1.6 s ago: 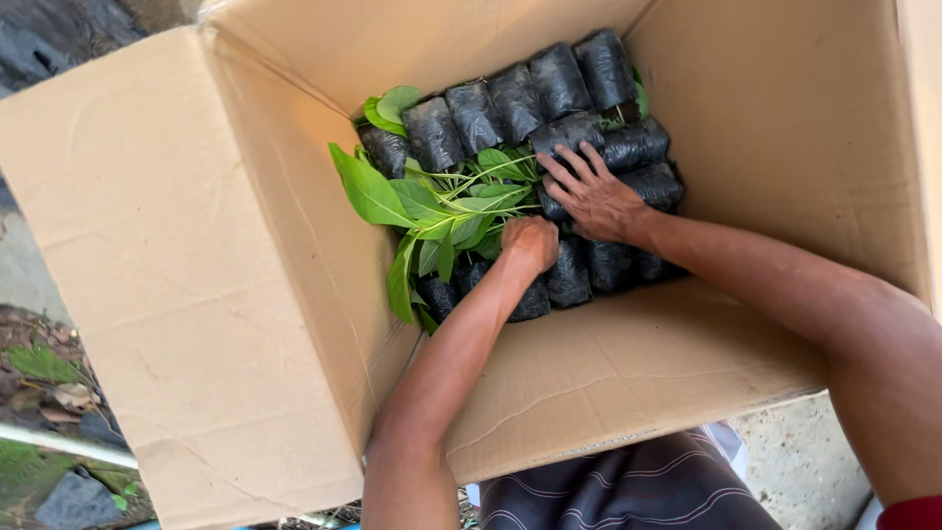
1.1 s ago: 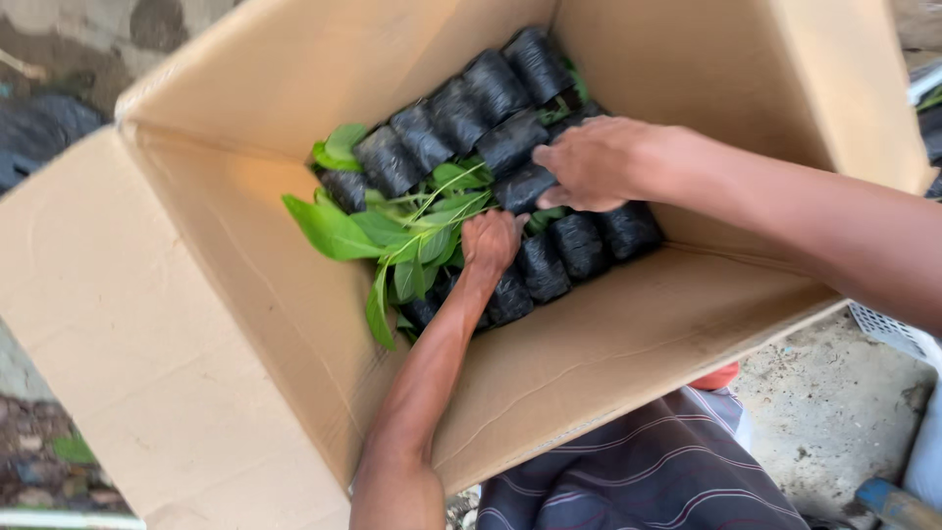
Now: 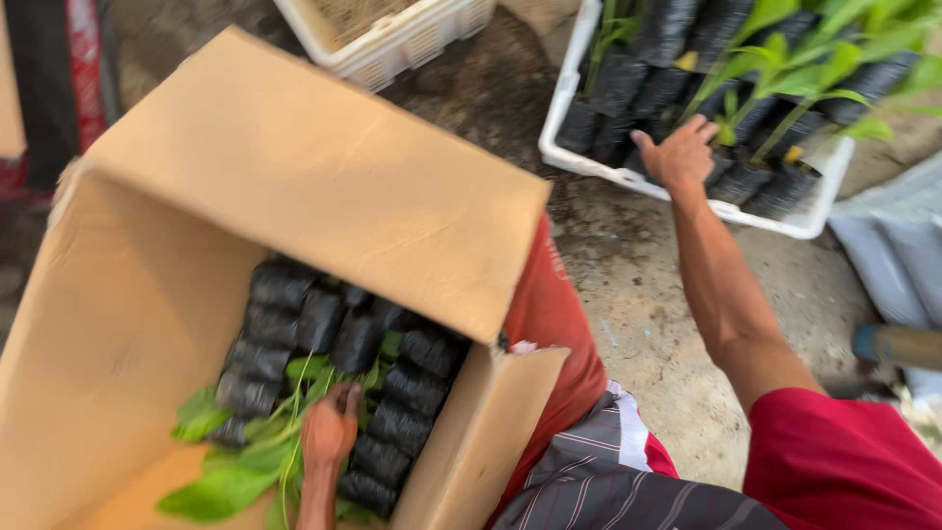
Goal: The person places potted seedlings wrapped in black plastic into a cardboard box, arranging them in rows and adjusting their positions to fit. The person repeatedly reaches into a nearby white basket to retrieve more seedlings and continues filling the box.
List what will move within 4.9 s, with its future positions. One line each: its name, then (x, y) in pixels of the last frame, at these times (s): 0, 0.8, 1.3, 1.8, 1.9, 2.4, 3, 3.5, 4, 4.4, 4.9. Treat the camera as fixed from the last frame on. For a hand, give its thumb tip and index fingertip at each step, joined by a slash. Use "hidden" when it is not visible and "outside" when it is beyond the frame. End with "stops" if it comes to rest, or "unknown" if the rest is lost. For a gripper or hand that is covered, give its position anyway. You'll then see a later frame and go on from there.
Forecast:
seedling in black plastic wrap: (662, 147) (489, 259) (198, 446) (281, 437) (286, 434) (284, 444) (277, 445) (284, 439) hidden hidden hidden
seedling in black plastic wrap: (709, 168) (709, 168) (709, 168) (709, 168) (709, 168) (709, 168) (709, 168) (709, 168) (709, 168) (709, 168) (739, 132)
left hand: (356, 381)/(353, 381) (315, 451)/(267, 442) (321, 455)/(281, 445) (304, 476)/(257, 471) (306, 484)/(250, 479) (253, 484)/(237, 465) (291, 461)/(250, 448) (283, 441)/(253, 422) (291, 394)/(289, 407) (355, 307)/(343, 294) (348, 344)/(332, 333)

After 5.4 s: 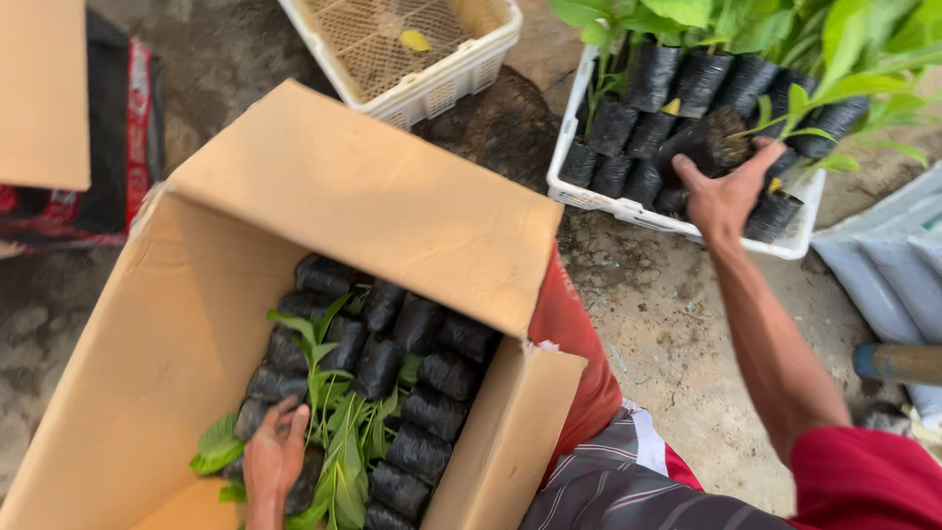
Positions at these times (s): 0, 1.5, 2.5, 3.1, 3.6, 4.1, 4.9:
seedling in black plastic wrap: (706, 144) outside outside (279, 524) outside outside outside
left hand: (305, 410)/(292, 399) (296, 523)/(301, 517) outside/(258, 510) (289, 502)/(286, 494) (290, 480)/(283, 470) (312, 448)/(307, 432) (368, 423)/(362, 408)
right hand: (683, 165)/(757, 142) (281, 517)/(295, 462) outside/(301, 514) (343, 457)/(294, 452) (335, 394)/(291, 386) (309, 398)/(289, 395) (430, 415)/(415, 397)

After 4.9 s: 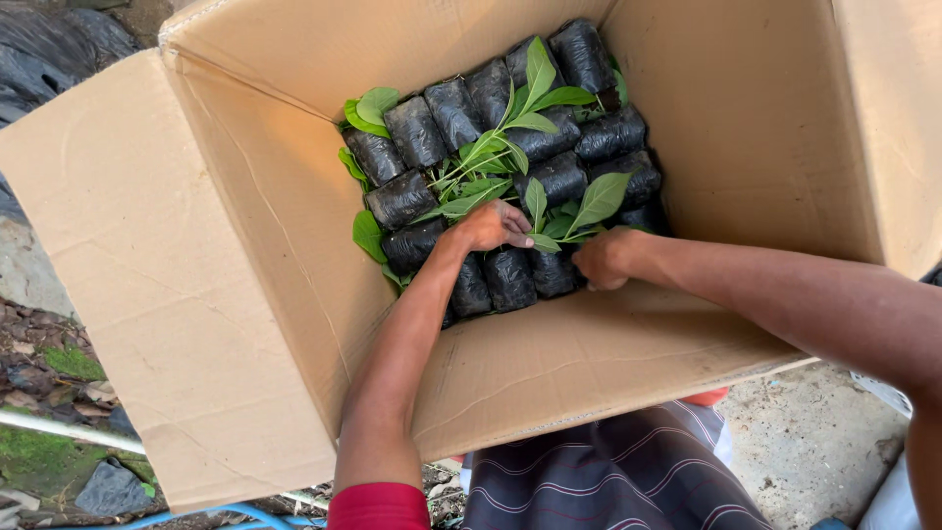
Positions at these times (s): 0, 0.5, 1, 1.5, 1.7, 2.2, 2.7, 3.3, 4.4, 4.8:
left hand: (529, 244)/(527, 227) (528, 220)/(525, 220) (542, 220)/(531, 202) (538, 227)/(536, 206) (535, 229)/(528, 197) (540, 232)/(542, 214) (579, 230)/(574, 208) (576, 228)/(582, 216) (521, 148)/(517, 129) (504, 133)/(496, 105)
right hand: (589, 289)/(578, 263) (586, 266)/(579, 248) (567, 278)/(573, 253) (571, 237)/(545, 219) (561, 233)/(547, 212) (600, 248)/(589, 225) (596, 227)/(582, 210) (653, 257)/(632, 235) (558, 165)/(567, 157) (518, 154)/(509, 111)

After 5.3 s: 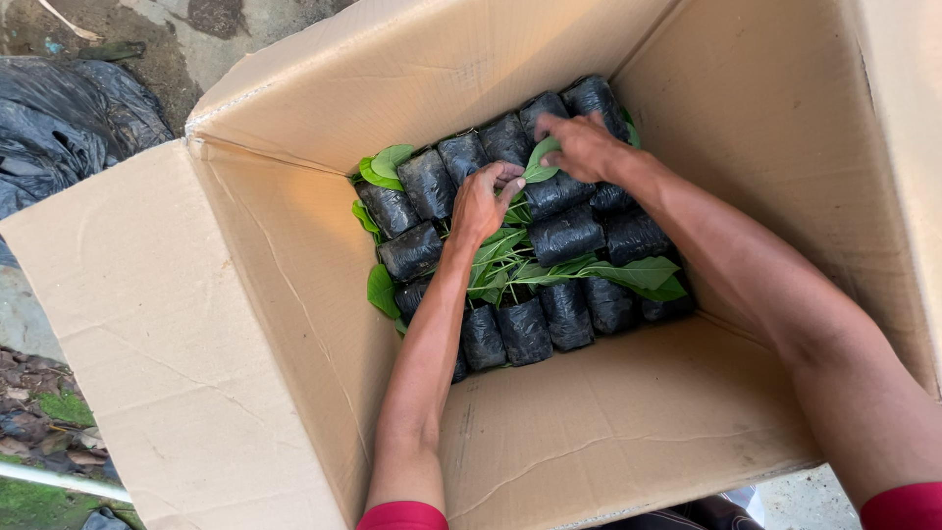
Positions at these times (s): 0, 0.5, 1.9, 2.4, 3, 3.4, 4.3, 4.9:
left hand: (523, 180)/(520, 170) (529, 177)/(523, 159) (524, 184)/(534, 175) (523, 184)/(548, 160) (525, 178)/(538, 164) (537, 179)/(553, 163) (541, 179)/(554, 166) (520, 186)/(532, 181)
right hand: (545, 165)/(540, 143) (542, 182)/(529, 168) (546, 235)/(539, 205) (549, 236)/(546, 210) (554, 237)/(547, 207) (550, 240)/(548, 209) (552, 240)/(550, 209) (541, 240)/(542, 218)

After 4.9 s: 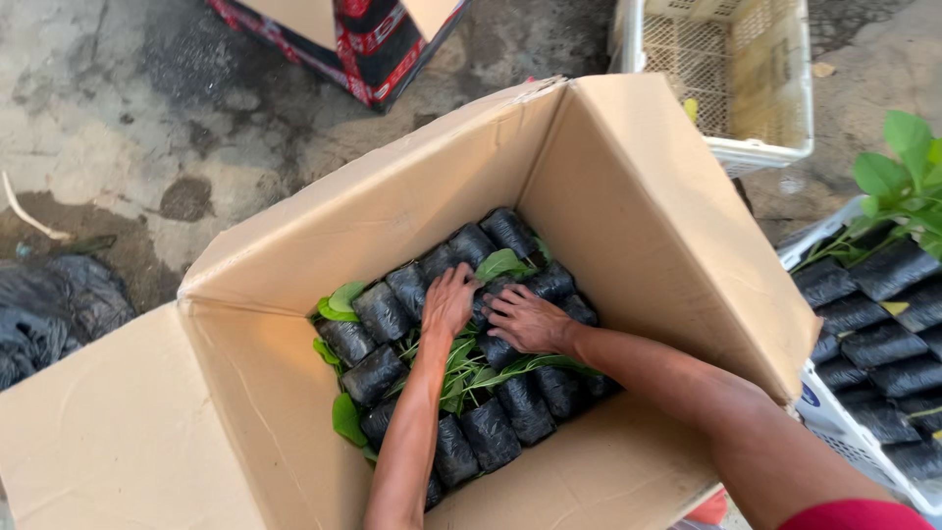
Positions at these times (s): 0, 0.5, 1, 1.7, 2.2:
large open cardboard box: (459, 346) (459, 346) (516, 381) (537, 380) (523, 357)
left hand: (468, 289)/(478, 284) (470, 296)/(472, 284) (418, 356)/(390, 331) (307, 421)/(270, 418) (514, 452)/(496, 400)
right hand: (491, 331)/(488, 312) (494, 343)/(495, 334) (669, 279)/(701, 192) (670, 208)/(691, 152) (639, 146)/(679, 123)

